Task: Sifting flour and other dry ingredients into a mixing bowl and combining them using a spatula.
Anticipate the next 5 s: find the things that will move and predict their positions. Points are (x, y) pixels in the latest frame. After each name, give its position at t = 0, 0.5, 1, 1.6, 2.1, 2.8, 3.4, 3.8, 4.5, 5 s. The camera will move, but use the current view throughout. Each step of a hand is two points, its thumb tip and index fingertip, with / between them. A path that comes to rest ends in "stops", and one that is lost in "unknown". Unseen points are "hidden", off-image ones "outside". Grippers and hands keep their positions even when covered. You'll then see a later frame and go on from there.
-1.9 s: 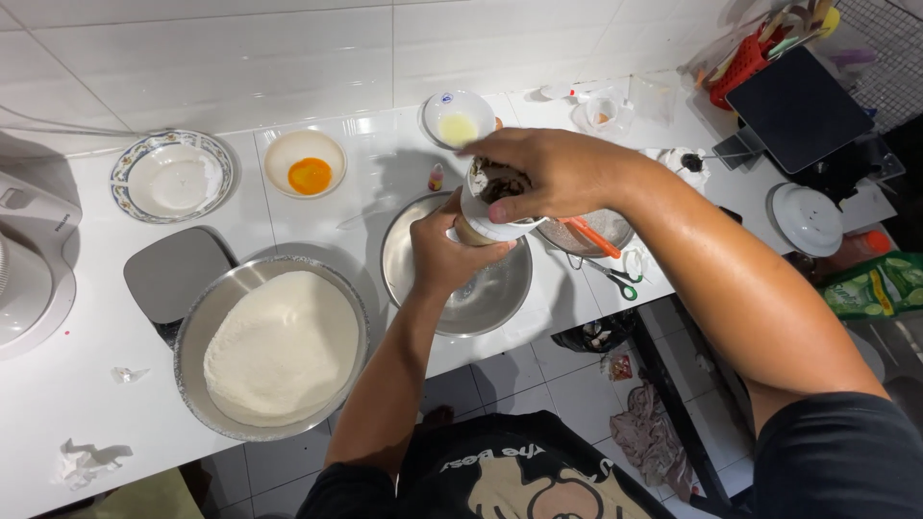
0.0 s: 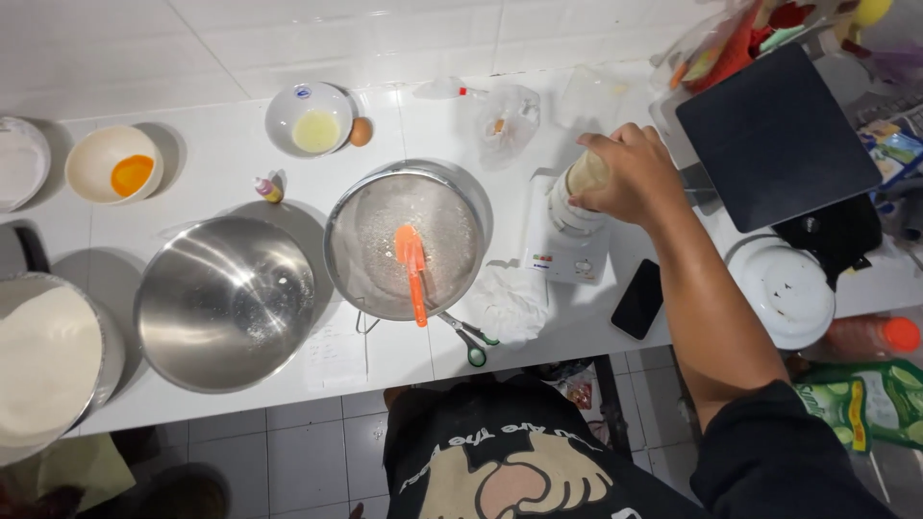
clear grinder jar: (586, 179) (569, 189) (600, 171) (582, 190) (565, 209) (562, 197) (560, 202) (554, 202) stops
right hand: (576, 203)/(582, 144) (554, 212)/(575, 153) (624, 181)/(629, 171) (568, 267)/(588, 258) (565, 262)/(581, 255) (563, 262)/(574, 261) (623, 236)/(659, 234) (611, 236)/(636, 208) (632, 250)/(643, 227) (592, 238)/(637, 221)

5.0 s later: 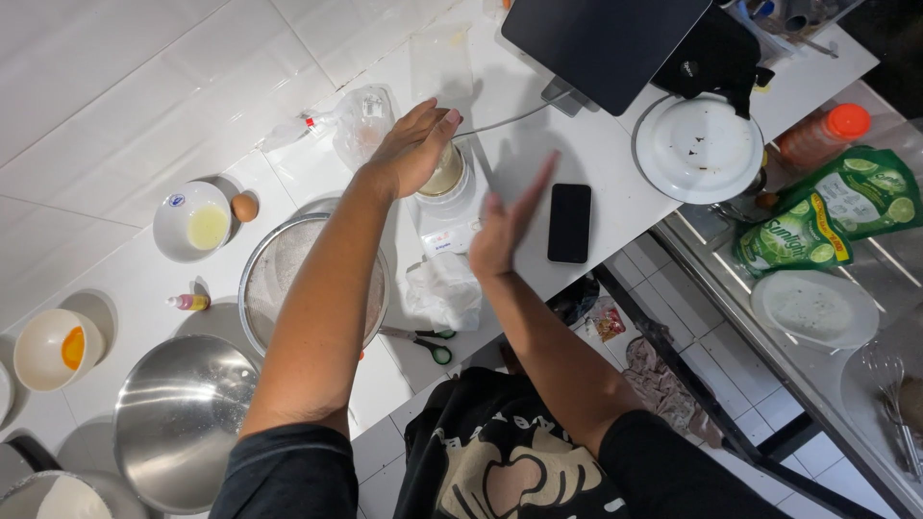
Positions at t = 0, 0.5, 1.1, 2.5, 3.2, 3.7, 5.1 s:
clear grinder jar: (444, 169) (437, 175) (437, 170) (440, 158) (443, 163) (435, 160) (444, 124)
white grinder blade lid: (444, 195) (444, 195) (444, 195) (444, 195) (444, 195) (443, 189) (430, 172)
left hand: (454, 105)/(455, 116) (453, 105)/(452, 114) (448, 102)/(448, 111) (421, 81)/(444, 91) (440, 90)/(447, 108) (356, 106)/(412, 91) (286, 176)/(351, 143)
right hand: (481, 189)/(517, 150) (460, 181)/(470, 144) (467, 184)/(477, 143) (478, 216)/(503, 185) (478, 223)/(495, 200) (429, 201)/(466, 128) (405, 164)/(432, 102)

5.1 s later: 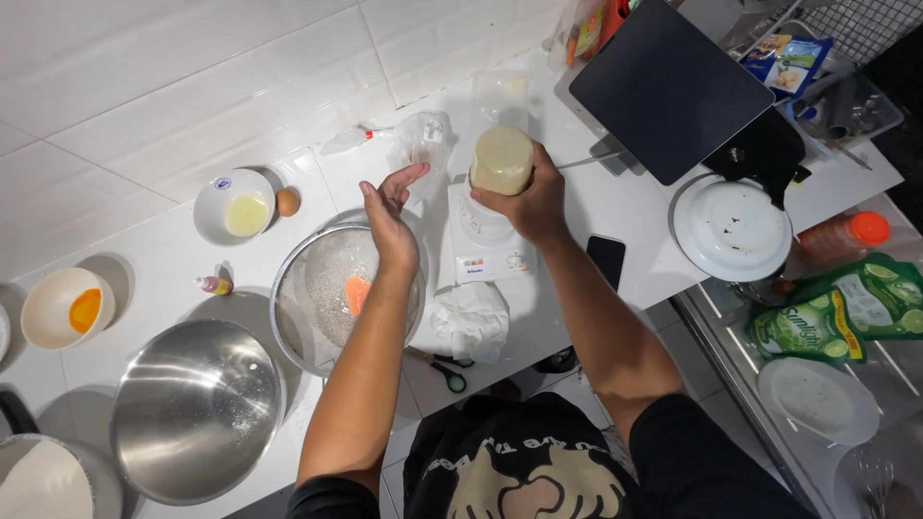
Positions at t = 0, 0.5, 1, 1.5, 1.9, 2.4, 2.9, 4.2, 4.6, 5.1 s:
clear grinder jar: (502, 161) (491, 177) (494, 188) (508, 198) (507, 201) (494, 197) (492, 196) (505, 168) (438, 230) (375, 276)
white grinder blade lid: (489, 206) (484, 218) (485, 219) (485, 219) (485, 220) (485, 220) (485, 220) hidden (415, 258) (335, 259)
left hand: (358, 186)/(421, 165) (339, 194)/(403, 175) (374, 177)/(434, 173) (516, 171)/(515, 161) (513, 171)/(506, 167) (505, 168)/(514, 154) (501, 165)/(507, 148) (366, 459)/(363, 436) (403, 382)/(326, 345) (337, 277)/(299, 255)
right hand: (471, 195)/(508, 143) (471, 214)/(497, 157) (481, 228)/(493, 168) (512, 246)/(548, 215) (518, 257)/(534, 246) (518, 257)/(533, 247) (517, 256)/(532, 247) (479, 186)/(518, 146) (422, 228)/(448, 193) (366, 243)/(353, 249)

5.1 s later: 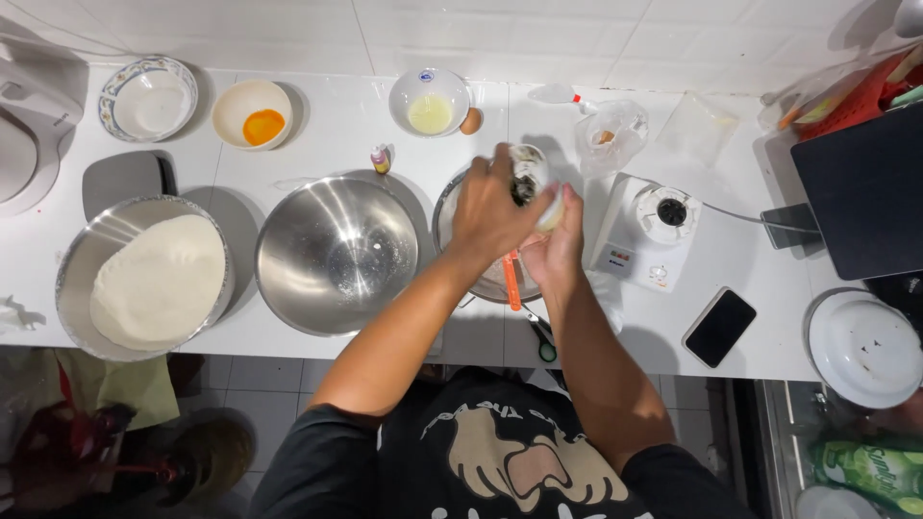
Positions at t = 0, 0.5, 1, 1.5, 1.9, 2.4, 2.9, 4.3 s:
clear grinder jar: (549, 212) hidden hidden hidden hidden hidden hidden (588, 199)
white grinder blade lid: (525, 179) (542, 152) (554, 140) (559, 137) (566, 121) (586, 118) (585, 110) (552, 137)
left hand: (553, 191)/(510, 158) (584, 186)/(523, 118) (597, 172)/(522, 105) (601, 167)/(528, 98) (610, 142)/(528, 91) (632, 147)/(552, 84) (632, 130)/(546, 72) (556, 165)/(543, 108)
right hand: (564, 178)/(541, 179) (475, 230)/(502, 182) (479, 227)/(514, 180) (483, 212)/(528, 167) (478, 197)/(534, 157) (515, 185)/(584, 154) (514, 184)/(593, 162) (552, 212)/(613, 170)

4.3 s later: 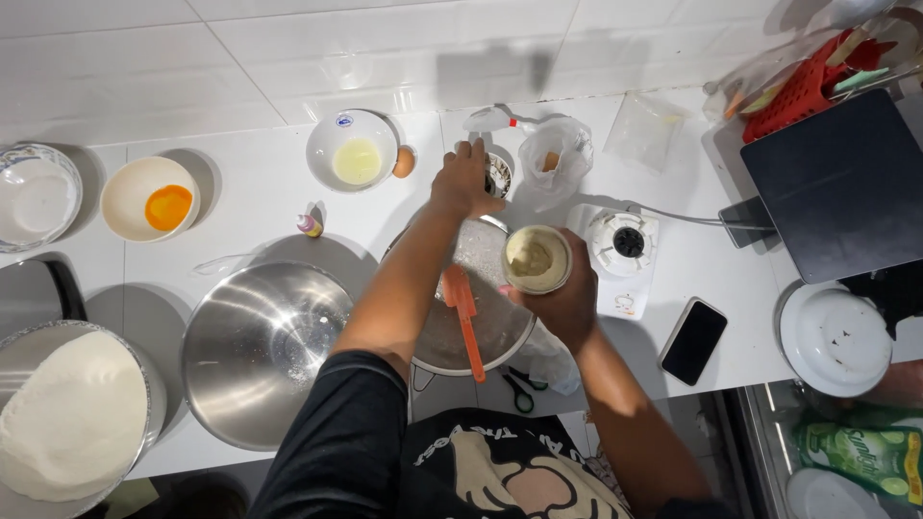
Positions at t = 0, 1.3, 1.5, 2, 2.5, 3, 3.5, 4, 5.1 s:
clear grinder jar: (537, 259) (603, 301) (609, 305) (595, 295) (523, 315) (63, 383) outside (5, 404) (421, 394)
orange spatula: (464, 317) (496, 165) (496, 176) (477, 168) stops
round metal sieve: (460, 296) (460, 296) (460, 296) (462, 279) (217, 362) (37, 412) (10, 426) (36, 409) (80, 408)
left hand: (501, 205)/(477, 144) (463, 185)/(474, 169) (469, 190)/(454, 159) (433, 349)/(433, 346) (173, 494)/(188, 471) outside outside outside outside/(31, 507)
right hand: (500, 280)/(558, 224) (556, 330)/(623, 276) (563, 336)/(626, 278) (558, 340)/(606, 273) (484, 361)/(532, 291) (52, 392)/outside outside outside/(1, 381) (101, 475)/(169, 421)

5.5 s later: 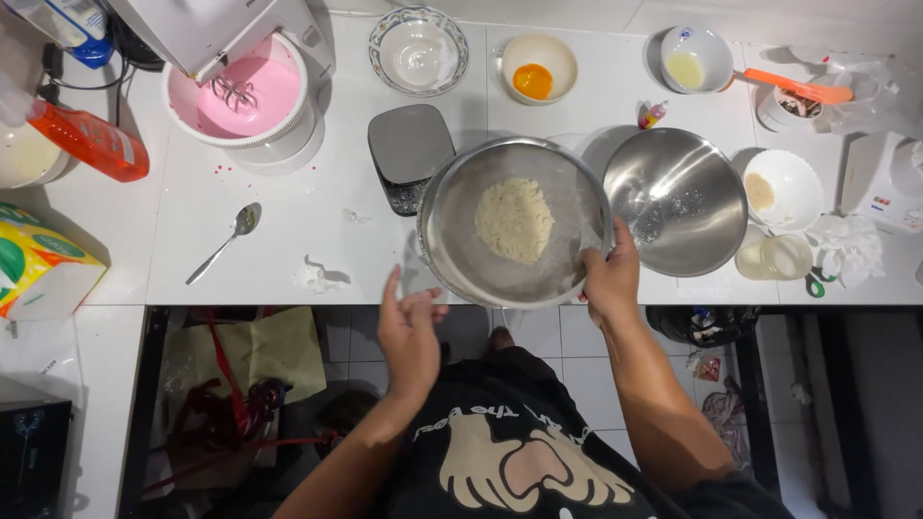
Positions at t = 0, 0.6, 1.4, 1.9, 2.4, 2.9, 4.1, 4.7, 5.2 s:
round metal sieve: (518, 222) (530, 222) (528, 217) (507, 234) (549, 194) (563, 197) (549, 187) (528, 205) (509, 222)
left hand: (426, 298)/(398, 270) (332, 297)/(323, 270) (320, 455)/(357, 470) (317, 416)/(334, 428) (339, 425)/(349, 437) (340, 427)/(345, 440) (341, 422)/(352, 437) (354, 419)/(370, 439) (324, 419)/(330, 436)
right hand: (589, 250)/(610, 219) (578, 263)/(597, 230) (575, 264)/(586, 224) (576, 261)/(578, 223) (593, 241)/(597, 210) (609, 229)/(613, 188) (595, 228)/(605, 196) (579, 254)/(578, 233) (573, 260)/(571, 229)

